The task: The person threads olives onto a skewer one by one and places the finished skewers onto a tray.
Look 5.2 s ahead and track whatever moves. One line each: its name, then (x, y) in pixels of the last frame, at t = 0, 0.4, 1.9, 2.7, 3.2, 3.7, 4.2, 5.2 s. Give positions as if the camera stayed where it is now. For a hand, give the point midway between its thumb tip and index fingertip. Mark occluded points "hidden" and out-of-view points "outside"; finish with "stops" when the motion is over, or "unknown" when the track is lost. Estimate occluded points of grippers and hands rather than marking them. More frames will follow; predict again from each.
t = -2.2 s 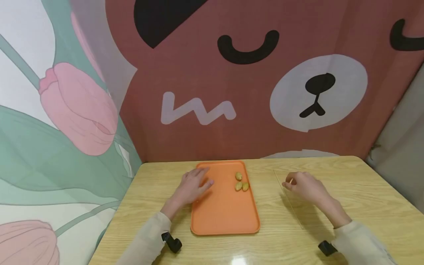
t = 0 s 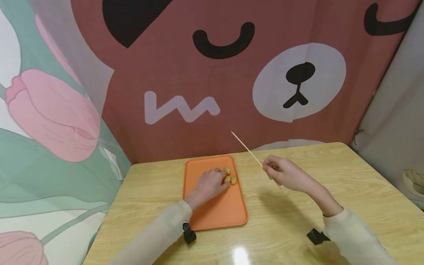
thin wooden skewer: (257, 160) (256, 159) (237, 167) (230, 172) (230, 172) (224, 177) (226, 180) (228, 180)
green olive: (228, 179) (228, 178) (205, 160) (192, 151) (192, 152) (192, 150) (199, 154) (216, 167)
left hand: (231, 181) (231, 179) (207, 161) (193, 149) (193, 148) (195, 148) (203, 152) (222, 166)
right hand: (265, 170) (264, 168) (254, 176) (250, 183) (249, 183) (239, 190) (236, 192) (234, 190)

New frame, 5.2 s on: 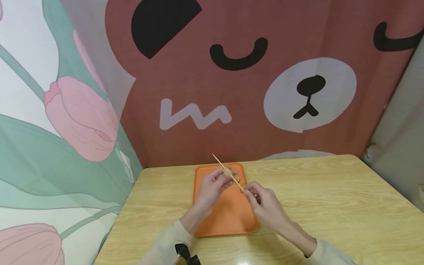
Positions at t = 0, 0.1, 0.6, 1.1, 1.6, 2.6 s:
thin wooden skewer: (239, 185) (238, 185) (240, 184) (242, 186) (247, 180) (266, 168)
green olive: (227, 172) (228, 173) (233, 177) (237, 182) (242, 177) (261, 163)
left hand: (233, 171) (234, 172) (240, 178) (243, 182) (236, 176) (248, 187)
right hand: (245, 194) (245, 194) (245, 192) (247, 191) (253, 186) (270, 171)

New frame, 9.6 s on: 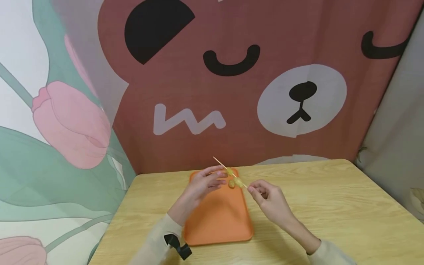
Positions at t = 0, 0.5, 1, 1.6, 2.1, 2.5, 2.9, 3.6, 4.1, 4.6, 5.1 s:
thin wooden skewer: (241, 183) (249, 176) (252, 176) (253, 174) (252, 174) (247, 177) (240, 181) (236, 185) stops
green olive: (239, 182) (245, 176) (249, 174) (249, 171) (248, 172) (243, 175) (238, 180) (234, 184) stops
green olive: (230, 172) (236, 164) (239, 161) (240, 160) (238, 161) (234, 165) (228, 169) (223, 173) (222, 175) stops
green olive: (232, 183) (232, 183) (232, 183) (230, 182) (224, 172) (213, 166) (205, 162) (201, 161) stops
left hand: (225, 170) (230, 176) (236, 184) (234, 183) (226, 172) (216, 166) (207, 161) (201, 158) stops
right hand: (250, 190) (257, 183) (260, 181) (261, 180) (260, 180) (256, 184) (251, 189) (247, 193) stops

